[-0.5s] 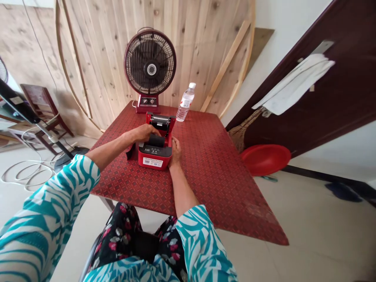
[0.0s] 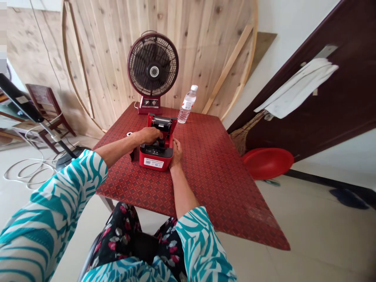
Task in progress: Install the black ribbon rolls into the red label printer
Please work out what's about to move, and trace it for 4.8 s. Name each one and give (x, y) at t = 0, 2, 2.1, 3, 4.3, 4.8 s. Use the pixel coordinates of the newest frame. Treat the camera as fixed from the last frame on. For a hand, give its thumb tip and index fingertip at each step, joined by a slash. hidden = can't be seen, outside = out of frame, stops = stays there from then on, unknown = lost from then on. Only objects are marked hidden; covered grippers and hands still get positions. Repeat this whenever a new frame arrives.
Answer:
black ribbon roll: (157, 142) (139, 129) stops
black ribbon roll: (130, 136) (130, 138) (131, 138) (157, 136) (158, 142) (157, 143)
left hand: (155, 144)/(161, 144) (133, 142)/(133, 133) (134, 141)/(133, 135) (157, 139)/(161, 133) (149, 136)/(154, 148) (147, 145)/(152, 147)

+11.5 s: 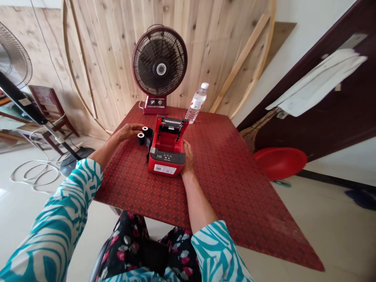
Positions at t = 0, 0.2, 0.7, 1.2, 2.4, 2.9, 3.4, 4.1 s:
black ribbon roll: (146, 132) (146, 132) (138, 121) (169, 143) (168, 146) stops
left hand: (144, 135)/(146, 129) (145, 136)/(147, 131) (137, 122)/(139, 119) (165, 146)/(171, 143) (152, 120)/(150, 122) unknown
right hand: (185, 144)/(180, 140) (184, 145)/(178, 140) (183, 143)/(179, 139) (183, 142)/(178, 138) (183, 142)/(178, 138) (183, 140)/(179, 136) (192, 126)/(183, 125) (190, 147)/(181, 145)

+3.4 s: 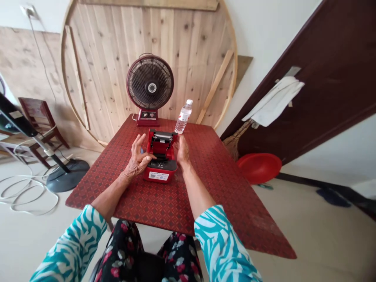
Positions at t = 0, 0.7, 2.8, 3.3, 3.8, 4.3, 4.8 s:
left hand: (150, 158)/(154, 157) (149, 156)/(154, 153) (148, 159)/(145, 155) (148, 159)/(144, 155) (148, 149)/(149, 149) (160, 151)/(164, 150) (157, 154)/(164, 155)
right hand: (182, 136)/(174, 135) (181, 154)/(173, 153) unknown

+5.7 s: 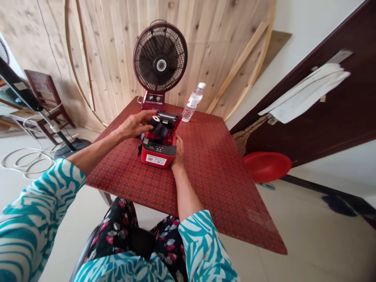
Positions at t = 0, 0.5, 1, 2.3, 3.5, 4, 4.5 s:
black ribbon roll: (155, 123) (126, 138) (127, 139) (127, 139) (125, 138) (132, 127) (132, 127)
black ribbon roll: (137, 130) (137, 130) (137, 132) (159, 140) stops
left hand: (151, 128)/(156, 116) (129, 141)/(126, 133) (137, 134)/(137, 133) (160, 140)/(163, 144) (128, 141)/(130, 130) (131, 127)/(130, 116) unknown

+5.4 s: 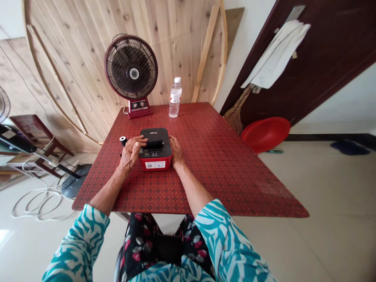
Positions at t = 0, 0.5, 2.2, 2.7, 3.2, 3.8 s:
black ribbon roll: (155, 146) (155, 146) (155, 146) (155, 146) (156, 142) (156, 136)
left hand: (138, 143)/(147, 148) (142, 147)/(143, 138) (141, 149)/(138, 141) (144, 142)/(143, 135) (147, 143)/(160, 137) (152, 142)/(158, 133)

